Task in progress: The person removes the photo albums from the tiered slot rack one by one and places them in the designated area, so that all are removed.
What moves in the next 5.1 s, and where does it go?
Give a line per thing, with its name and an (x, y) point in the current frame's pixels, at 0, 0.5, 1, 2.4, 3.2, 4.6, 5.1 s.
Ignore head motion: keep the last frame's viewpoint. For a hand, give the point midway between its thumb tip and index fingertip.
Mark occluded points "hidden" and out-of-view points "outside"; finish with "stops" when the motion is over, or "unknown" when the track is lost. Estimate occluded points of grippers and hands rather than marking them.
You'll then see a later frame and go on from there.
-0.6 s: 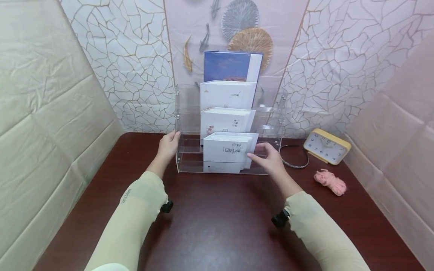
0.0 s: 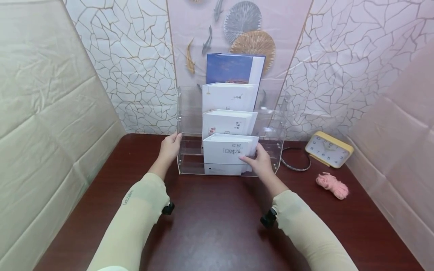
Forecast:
white photo album with black lettering: (229, 155) (215, 148) (214, 149) (267, 133) (334, 204) (353, 236) (351, 235)
right hand: (248, 151) (235, 142) (234, 142) (289, 127) (352, 190) (370, 223) (369, 225)

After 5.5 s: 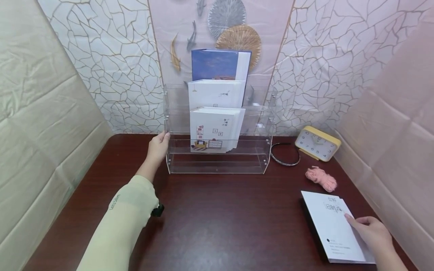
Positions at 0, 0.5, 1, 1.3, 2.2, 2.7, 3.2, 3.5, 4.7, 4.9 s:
white photo album with black lettering: (343, 228) (353, 229) stops
white photo album with furniture illustration: (216, 131) (216, 131) (216, 131) (216, 131) (216, 131) (216, 132) (212, 132) (206, 128) (202, 115) (208, 108)

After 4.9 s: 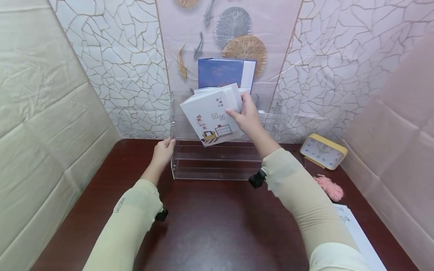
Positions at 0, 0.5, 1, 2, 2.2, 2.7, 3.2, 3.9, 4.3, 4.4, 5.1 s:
white photo album with furniture illustration: (214, 115) (235, 113) (273, 153) (283, 230) (282, 230) (282, 230) (283, 230) (278, 229) stops
right hand: (235, 105) (259, 103) (295, 136) (299, 213) (299, 212) (300, 213) (300, 213) (293, 129) (274, 105) (269, 104) (250, 103)

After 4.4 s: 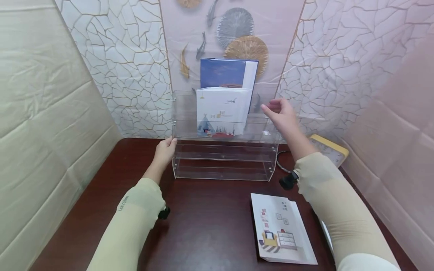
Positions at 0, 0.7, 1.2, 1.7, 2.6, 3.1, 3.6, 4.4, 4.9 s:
white photo album with tent illustration: (223, 113) (223, 113) (223, 113) (222, 113) (206, 105) (211, 92) (226, 84) (222, 183) (216, 221)
right hand: (270, 105) (252, 103) (245, 107) (243, 108) (223, 91) (231, 79) (247, 71) (246, 167) (235, 199)

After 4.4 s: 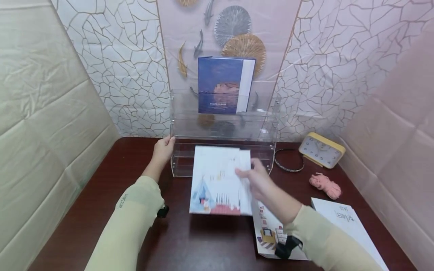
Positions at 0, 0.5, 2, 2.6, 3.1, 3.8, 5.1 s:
white photo album with tent illustration: (220, 181) (215, 218) (214, 224) stops
blue photo album: (225, 86) (225, 86) (225, 86) (225, 86) (225, 86) (222, 84) (224, 58)
right hand: (244, 165) (234, 197) unknown

